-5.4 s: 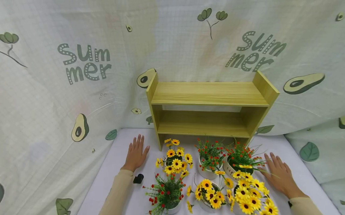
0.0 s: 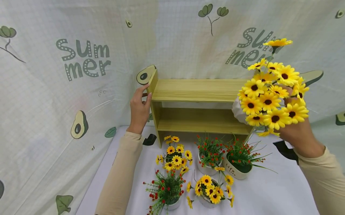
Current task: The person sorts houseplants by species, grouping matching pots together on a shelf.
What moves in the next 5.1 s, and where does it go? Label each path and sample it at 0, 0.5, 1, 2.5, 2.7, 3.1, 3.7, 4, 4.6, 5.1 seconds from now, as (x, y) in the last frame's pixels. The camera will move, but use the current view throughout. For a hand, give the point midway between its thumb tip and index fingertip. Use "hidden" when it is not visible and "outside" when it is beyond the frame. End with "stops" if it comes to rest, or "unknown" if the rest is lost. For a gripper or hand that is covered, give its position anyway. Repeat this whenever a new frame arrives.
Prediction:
large yellow daisies in ribbed white pot: (260, 103) (251, 76) (247, 74) (250, 72) stops
red-flowered plant in oval lettered pot: (238, 162) (238, 162) (238, 162) (238, 162) (238, 162) (238, 162) (238, 162) (239, 162) (239, 161) (247, 157)
right hand: (265, 95) (251, 71) (252, 70) (272, 141) (278, 149) (281, 165) (254, 173) (250, 171) (247, 168) (255, 165)

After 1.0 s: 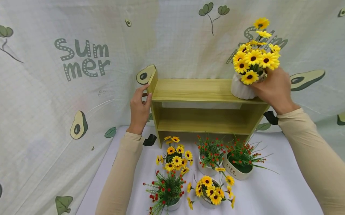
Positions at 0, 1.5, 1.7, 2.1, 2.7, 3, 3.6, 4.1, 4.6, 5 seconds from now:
red-flowered plant in oval lettered pot: (239, 163) (239, 163) (239, 163) (239, 163) (239, 163) (240, 163) (240, 162) (248, 158) (248, 140) (242, 127)
right hand: (254, 70) (274, 142) (280, 150) (282, 166) (255, 174) (251, 172) (248, 169) (256, 166) (254, 149) (247, 136)

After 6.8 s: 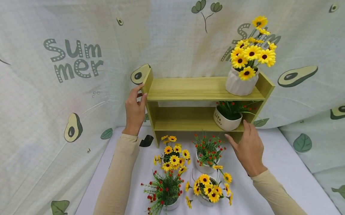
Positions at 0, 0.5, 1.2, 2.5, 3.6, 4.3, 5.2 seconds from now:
yellow daisies in ribbed pot with twine: (208, 190) (208, 190) (208, 190) (211, 190) (220, 154) (211, 104) (203, 77)
right hand: (238, 131) (239, 170) (221, 197) (216, 192) (225, 153) (216, 106) (202, 77)

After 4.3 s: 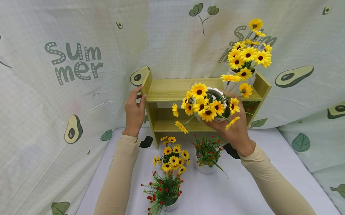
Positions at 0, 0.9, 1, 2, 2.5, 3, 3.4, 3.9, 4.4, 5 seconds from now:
yellow daisies in ribbed pot with twine: (209, 105) (201, 78) (201, 77) stops
right hand: (214, 106) (200, 78) (201, 77) (207, 83) (211, 119) (233, 145) (229, 158) (215, 163) (209, 159) (210, 159)

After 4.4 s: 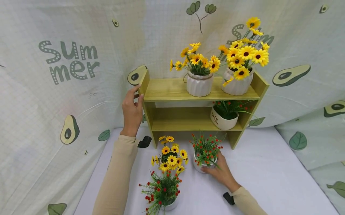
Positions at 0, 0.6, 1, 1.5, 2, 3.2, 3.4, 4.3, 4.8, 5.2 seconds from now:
red-flowered plant in textured white pot: (205, 154) (205, 155) (206, 156) (209, 146) (198, 125) (195, 114) stops
right hand: (207, 158) (208, 158) (209, 160) (210, 149) (200, 129) (197, 118) (198, 117) (195, 156) (179, 194) (168, 198)

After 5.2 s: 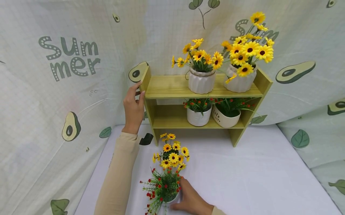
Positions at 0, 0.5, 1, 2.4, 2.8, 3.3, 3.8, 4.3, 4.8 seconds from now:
bushy red-flowered plant in round white pot: (165, 189) (166, 191) hidden (172, 117) (169, 114) stops

